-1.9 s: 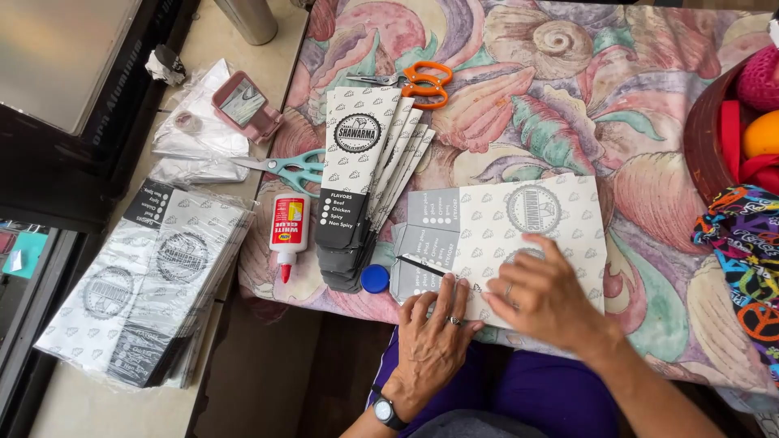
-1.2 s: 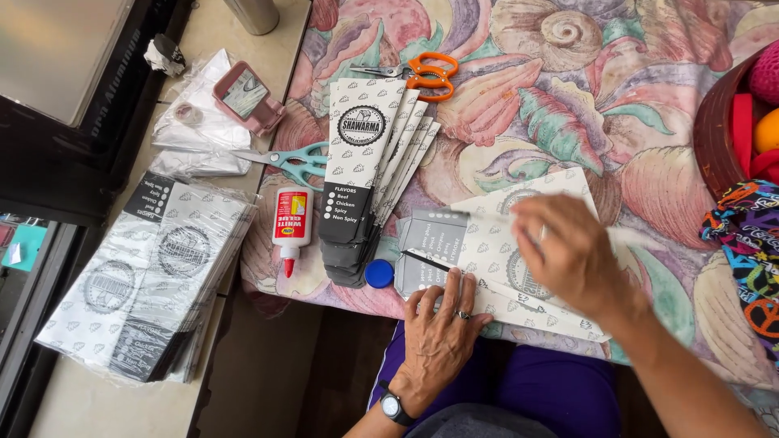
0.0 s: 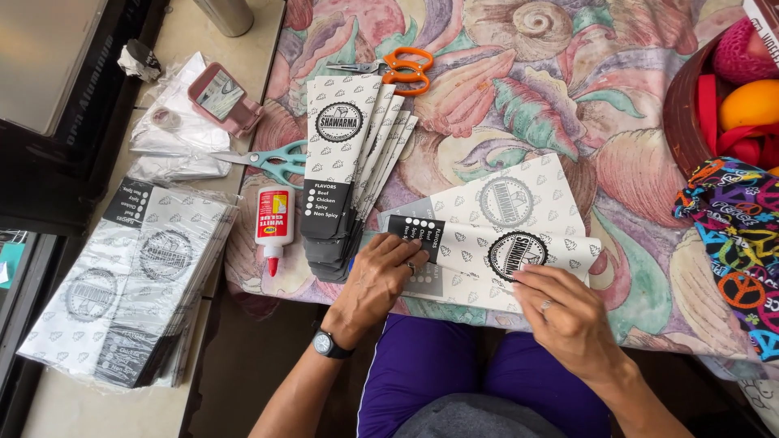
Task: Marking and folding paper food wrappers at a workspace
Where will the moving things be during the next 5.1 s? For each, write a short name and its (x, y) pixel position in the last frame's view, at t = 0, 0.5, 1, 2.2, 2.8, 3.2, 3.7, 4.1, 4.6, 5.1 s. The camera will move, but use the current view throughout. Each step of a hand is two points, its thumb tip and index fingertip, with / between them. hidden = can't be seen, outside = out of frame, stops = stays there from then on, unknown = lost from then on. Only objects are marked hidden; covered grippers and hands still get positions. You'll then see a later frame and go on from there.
blue bottle cap: (360, 269) (360, 269) (360, 269) (360, 269) (381, 244) (393, 230) (568, 247) (416, 229) (634, 248) (562, 309)
left hand: (411, 258)/(423, 253) (407, 252)/(427, 254) (420, 270)/(433, 264) (482, 327)/(480, 273) (476, 329)/(479, 282) (478, 328)/(481, 289) (480, 334)/(482, 278) stops
right hand: (516, 290)/(514, 287) (542, 295)/(542, 298) (538, 299)/(539, 296) (437, 285)/(432, 275) (451, 250)/(420, 248) (397, 236)/(383, 224) (569, 260)/(561, 242) (406, 233)/(399, 228) (624, 258)/(624, 236) (555, 321)/(552, 298)

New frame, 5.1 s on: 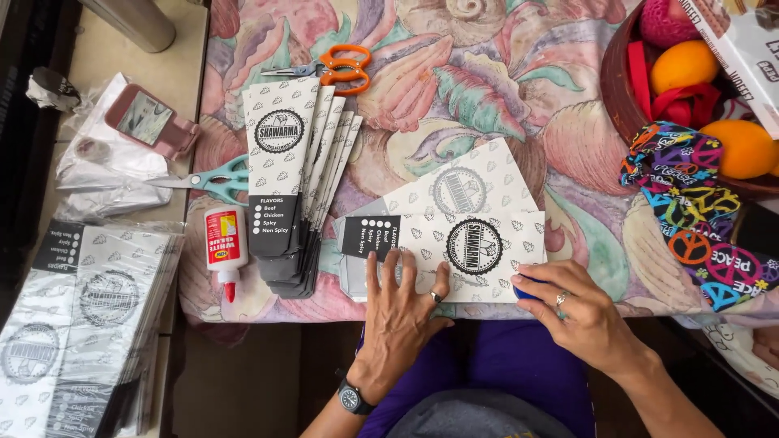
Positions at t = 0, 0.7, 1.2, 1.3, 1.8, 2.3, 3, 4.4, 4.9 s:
blue bottle cap: (525, 290) (346, 232) (575, 224) (577, 219) (577, 221) (577, 221) (476, 225) (347, 231) (578, 226)
left hand: (452, 320)/(444, 265) (453, 322)/(443, 275) (457, 327)/(445, 263) (461, 314)/(445, 263) (406, 279)/(434, 263) (435, 299)/(465, 273) (437, 303)/(465, 278) (434, 301)/(461, 285) (425, 299)/(465, 273)
right hand: (521, 302)/(515, 280) (341, 247)/(331, 229) (575, 232)/(568, 213) (563, 242)/(561, 224) (517, 287)/(518, 289) (558, 240)/(565, 232) (470, 240)/(461, 224) (339, 245)/(338, 232) (565, 232)/(570, 218)

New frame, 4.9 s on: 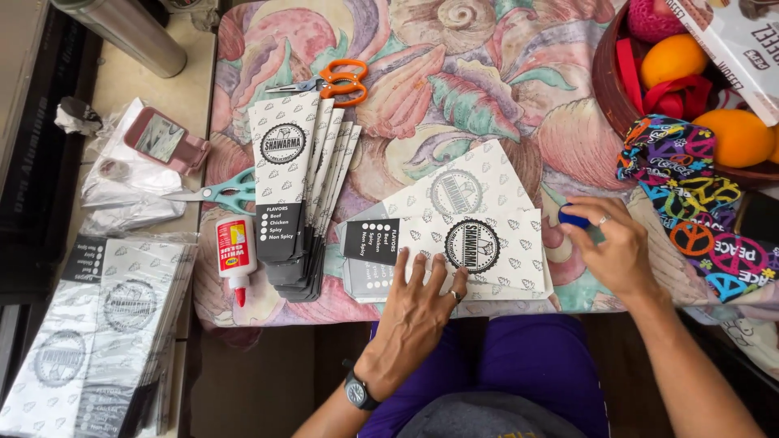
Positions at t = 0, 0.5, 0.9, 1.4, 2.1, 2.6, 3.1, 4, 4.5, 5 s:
printed shawarma paper wrapper: (446, 247) (444, 246) (291, 153) (289, 178) stops
printed shawarma paper wrapper: (441, 203) (441, 203) (441, 203) (441, 203) (446, 231) stops
left hand: (426, 295)/(463, 268) (435, 270)/(481, 264) (246, 171)/(264, 158) (317, 205)/(280, 189) (409, 284)/(401, 254) (430, 299)/(422, 281) (430, 297)/(423, 278) (428, 294)/(421, 289) (419, 289)/(420, 289) (416, 286)/(417, 288)
right hand: (562, 224)/(565, 210) (560, 224)/(564, 209) (559, 222)/(562, 209) (573, 223)/(581, 208) (493, 297)/(490, 279) (497, 292)/(489, 281) (497, 291)/(489, 282) (490, 279)/(495, 283) (488, 276)/(494, 282) (447, 296)/(444, 292)

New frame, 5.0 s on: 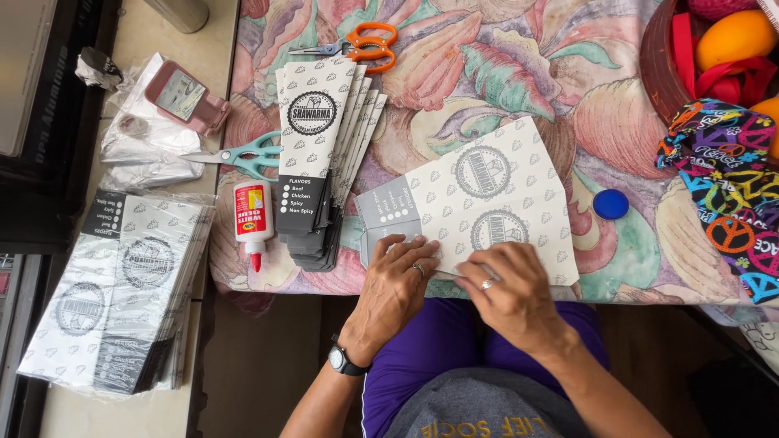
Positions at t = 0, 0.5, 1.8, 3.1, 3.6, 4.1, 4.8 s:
left hand: (435, 264)/(436, 266) (390, 269)/(392, 261) (382, 260)/(379, 264) (389, 283)/(409, 259) (388, 293)/(429, 269) (390, 294)/(433, 266) (432, 329)/(460, 268)
right hand: (465, 277)/(463, 271) (450, 269)/(449, 271) (429, 260)/(435, 267) (433, 261)/(440, 264) (466, 265)/(475, 265) (466, 262)/(473, 264) (494, 266)/(498, 265)

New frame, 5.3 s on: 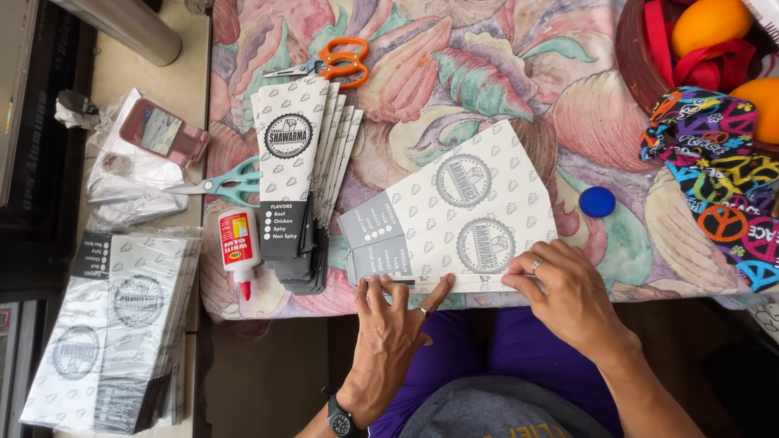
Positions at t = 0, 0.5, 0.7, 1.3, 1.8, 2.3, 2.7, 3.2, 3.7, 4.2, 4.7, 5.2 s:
blue bottle cap: (596, 202) (596, 202) (596, 202) (596, 202) (482, 277) (492, 290) (558, 282) (492, 286) (416, 278) (402, 278) (433, 281) (378, 276)
left hand: (430, 340)/(453, 277) (428, 335)/(454, 277) (426, 333)/(453, 279) (429, 334)/(453, 278) (431, 333)/(454, 278) (430, 317)/(452, 278) (402, 305)/(451, 279) (438, 318)/(451, 276) (428, 308)/(400, 274) (419, 300)/(414, 279) (446, 294)/(434, 284) (387, 291)/(388, 284)
right hand: (503, 276)/(517, 278) (507, 275)/(526, 277) (518, 276)/(532, 273) (575, 267)/(571, 261) (476, 291)/(476, 277) (478, 299)/(479, 283) (546, 291)/(549, 274) (477, 296)/(479, 283) (405, 293)/(406, 264) (399, 283)/(395, 255) (450, 292)/(445, 282) (447, 293)/(442, 285)

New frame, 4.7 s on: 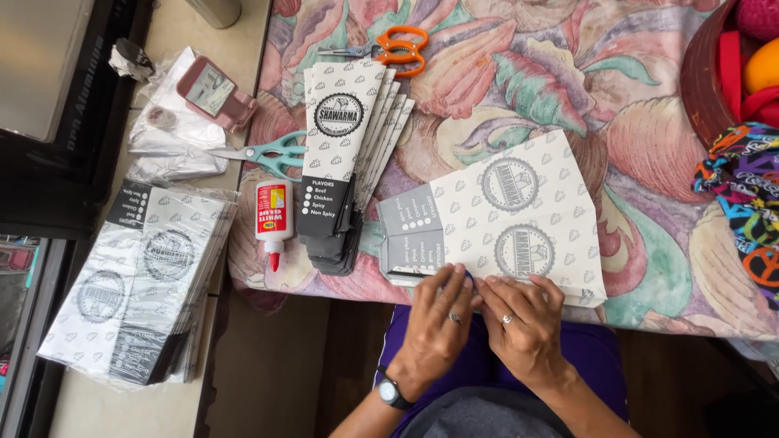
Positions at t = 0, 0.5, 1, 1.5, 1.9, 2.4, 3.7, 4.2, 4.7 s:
blue bottle cap: (469, 279) (415, 266) (386, 257) (361, 249) stops
printed shawarma paper wrapper: (494, 223) (492, 223) (490, 223) (491, 223) (493, 224) (494, 224) (496, 221) (487, 239) (496, 247)
left hand: (478, 294)/(471, 282) (420, 282)/(425, 275) (368, 268)/(371, 252) (395, 269)/(402, 273) (394, 266)/(396, 282) (453, 298)/(450, 273) (470, 294)/(449, 253) (468, 292)/(449, 253) (422, 274)/(432, 264)
right hand: (482, 294)/(478, 283) (476, 294)/(474, 285) (473, 295)/(474, 283) (477, 295)/(474, 279) (472, 285)/(477, 278) (478, 274)/(482, 278) (487, 179)/(489, 172) (486, 202)/(491, 203) (467, 258)/(464, 257)

